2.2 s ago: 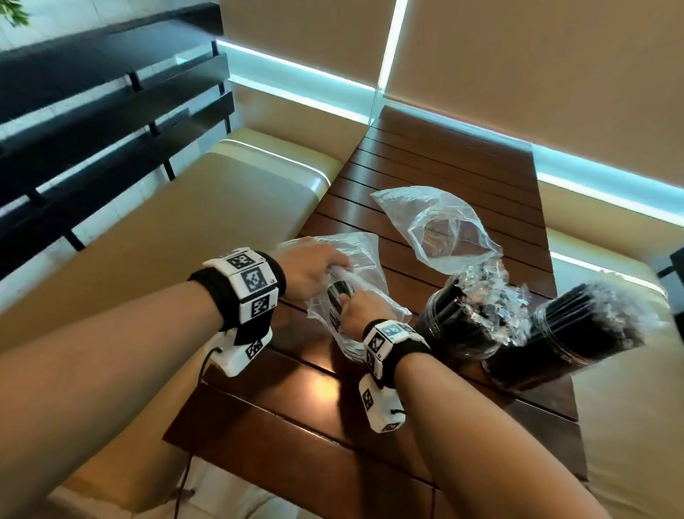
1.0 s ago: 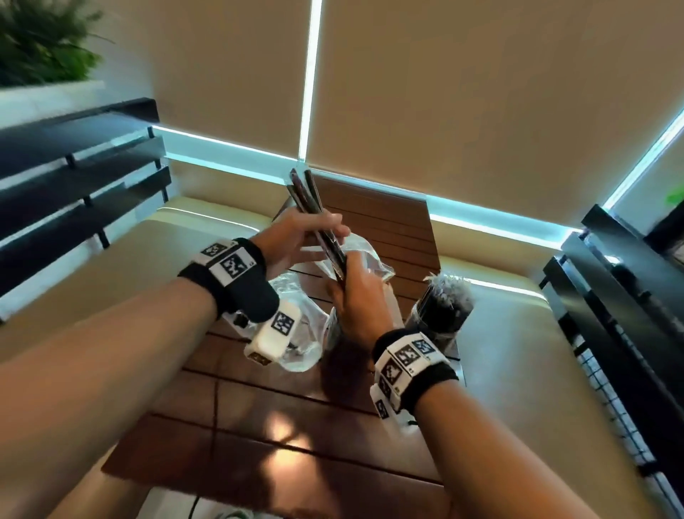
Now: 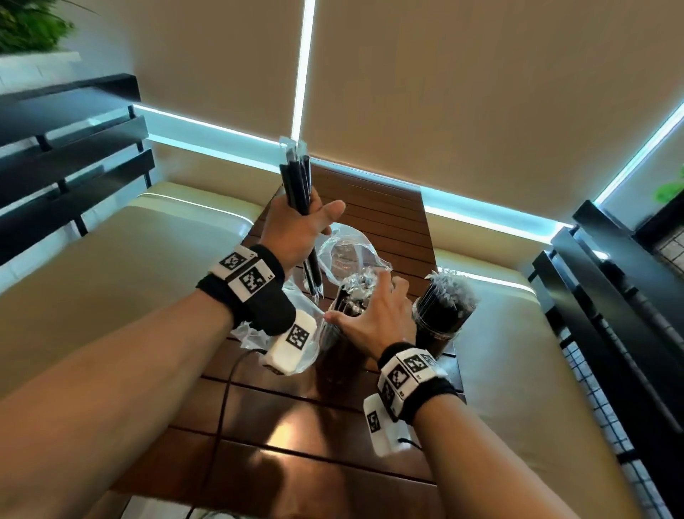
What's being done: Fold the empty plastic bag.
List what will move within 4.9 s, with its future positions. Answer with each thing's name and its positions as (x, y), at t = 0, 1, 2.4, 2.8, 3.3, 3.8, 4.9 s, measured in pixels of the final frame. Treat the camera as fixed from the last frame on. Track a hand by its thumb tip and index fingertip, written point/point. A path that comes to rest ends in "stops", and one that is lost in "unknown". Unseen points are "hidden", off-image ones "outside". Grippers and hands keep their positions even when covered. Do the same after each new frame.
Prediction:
clear plastic zip bag: (273, 340) (273, 340) (273, 340) (273, 340) (273, 340) (273, 340) (272, 308)
bunch of wrapped black straws: (301, 216) (302, 251) (367, 264) hidden hidden hidden hidden
left hand: (340, 205)/(315, 217) (325, 224)/(310, 233) (393, 276)/(371, 284) (405, 247)/(415, 221) (391, 282)/(384, 258) (389, 283)/(370, 258) (263, 299)/(279, 297)
right hand: (324, 316)/(373, 276) (345, 316)/(368, 282) (341, 321)/(368, 288) (336, 324)/(369, 287) (334, 324)/(362, 284) (337, 333)/(363, 288) (281, 340)/(275, 337)

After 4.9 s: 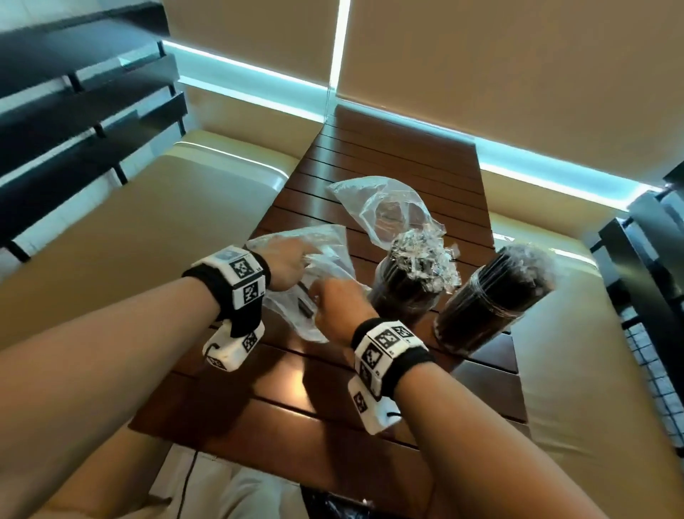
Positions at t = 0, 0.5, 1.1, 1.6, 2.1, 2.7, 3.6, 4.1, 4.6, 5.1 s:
clear plastic zip bag: (315, 273) (309, 257) (309, 275) (340, 291) stops
small bunch of wrapped black straws: (308, 294) (300, 290) (373, 264) (363, 170) (341, 148) (364, 184) (353, 195) (355, 206) (345, 202) (370, 192)
left hand: (303, 260)/(319, 258) (287, 264)/(324, 259) (294, 260)/(314, 249) (400, 168)/(392, 177) (368, 145)/(360, 161) (386, 189)/(384, 197) (375, 196)/(377, 195) (371, 209)/(375, 201) (364, 208)/(369, 206) (393, 209)/(389, 207)
right hand: (321, 306)/(315, 301) (272, 298)/(292, 293) (400, 282)/(400, 279) (385, 237)/(390, 233) (398, 285)/(414, 237) (373, 283)/(454, 230) (388, 279)/(434, 244) (383, 275)/(432, 249) stops

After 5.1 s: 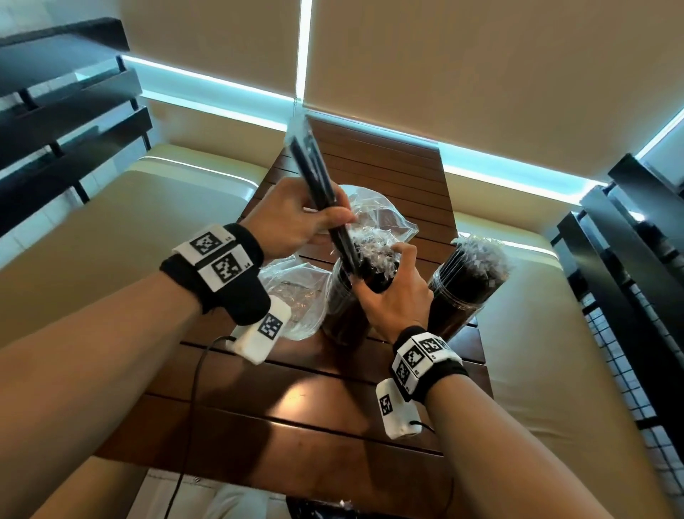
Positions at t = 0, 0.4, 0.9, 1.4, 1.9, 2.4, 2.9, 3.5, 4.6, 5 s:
small bunch of wrapped black straws: (326, 198) (311, 210) (338, 222) (353, 220) (356, 218) (371, 217) (367, 220) (387, 225) hidden hidden
left hand: (349, 213)/(347, 212) (333, 223)/(335, 220) (360, 246)/(360, 240) (373, 244)/(372, 239) (377, 244)/(375, 241) (405, 202)/(402, 195) (403, 155)/(384, 195) (424, 209)/(401, 244) (406, 263)/(409, 228) (388, 217)/(384, 196)
right hand: (352, 273)/(391, 249) (357, 283)/(391, 249) (354, 295)/(392, 244) (354, 285)/(397, 255) (347, 279)/(396, 243) (352, 279)/(394, 242) (351, 283)/(391, 240) (353, 293)/(391, 250) (355, 291)/(402, 240) (368, 278)/(397, 238)

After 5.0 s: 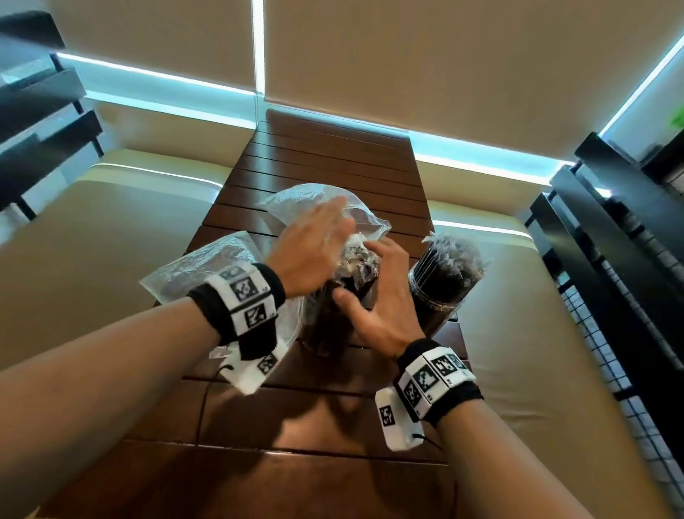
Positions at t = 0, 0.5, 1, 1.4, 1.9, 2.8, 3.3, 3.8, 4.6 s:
clear plastic zip bag: (212, 273) (212, 273) (212, 273) (212, 273) (212, 273) (212, 273) (235, 291) (216, 184) (236, 327)
left hand: (352, 221)/(347, 197) (332, 233)/(334, 232) (299, 200)/(335, 252) (331, 213)/(337, 242) (398, 242)/(394, 201) (286, 208)/(295, 209) (185, 265)/(169, 252) (172, 155)/(153, 151) (189, 387)/(180, 374)
right hand: (335, 289)/(365, 242) (333, 232)/(329, 245) (314, 240)/(322, 250) (339, 212)/(350, 202) (434, 233)/(431, 242) (328, 212)/(326, 196) (207, 347)/(230, 360) (214, 256)/(216, 233) (251, 409)/(249, 381)

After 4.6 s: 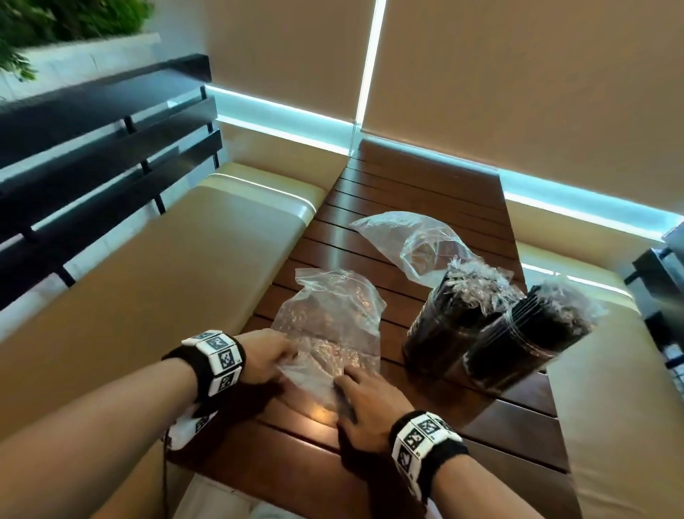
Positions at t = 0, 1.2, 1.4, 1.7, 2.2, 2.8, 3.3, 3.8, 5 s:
clear plastic zip bag: (331, 334) (330, 326) (328, 327) (325, 341) (324, 343) (318, 345) (328, 329) (324, 344) (320, 317)
left hand: (287, 379)/(281, 366) (293, 378)/(304, 358) (279, 358)/(298, 350) (296, 346)/(292, 338) (295, 330)/(300, 323) (273, 290)/(270, 286) (272, 376)/(294, 358) (271, 368)/(322, 366) (276, 371)/(303, 343)
right hand: (340, 413)/(337, 387) (345, 403)/(357, 391) (354, 382)/(346, 376) (363, 363)/(358, 355) (334, 398)/(330, 371) (325, 401)/(305, 373) (356, 407)/(344, 371) (362, 353)/(376, 321) (338, 363)/(331, 351)

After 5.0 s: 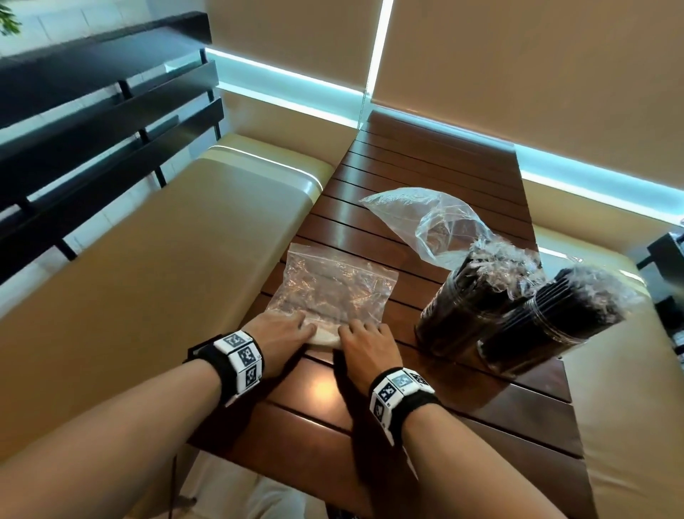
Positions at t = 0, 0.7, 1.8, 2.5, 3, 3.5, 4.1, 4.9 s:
clear plastic zip bag: (331, 296) (334, 315) (332, 340) (325, 308) (323, 315) (325, 306) (360, 296) hidden
crumpled clear plastic bag: (430, 224) (430, 224) (430, 224) (430, 224) (430, 224) (430, 224) (430, 224) (418, 235)
left hand: (286, 351)/(313, 323) (308, 319)/(296, 313) (293, 341)/(305, 325) (329, 341)/(328, 336) (312, 332)/(292, 305) (317, 310)/(328, 303) (362, 273)/(350, 282) (386, 228)/(384, 227)
right hand: (349, 344)/(342, 331) (339, 362)/(355, 343) (345, 339)/(356, 325) (337, 327)/(330, 311) (334, 324)/(339, 306) (329, 327)/(329, 327) (355, 298)/(371, 296) (378, 314)/(392, 332)

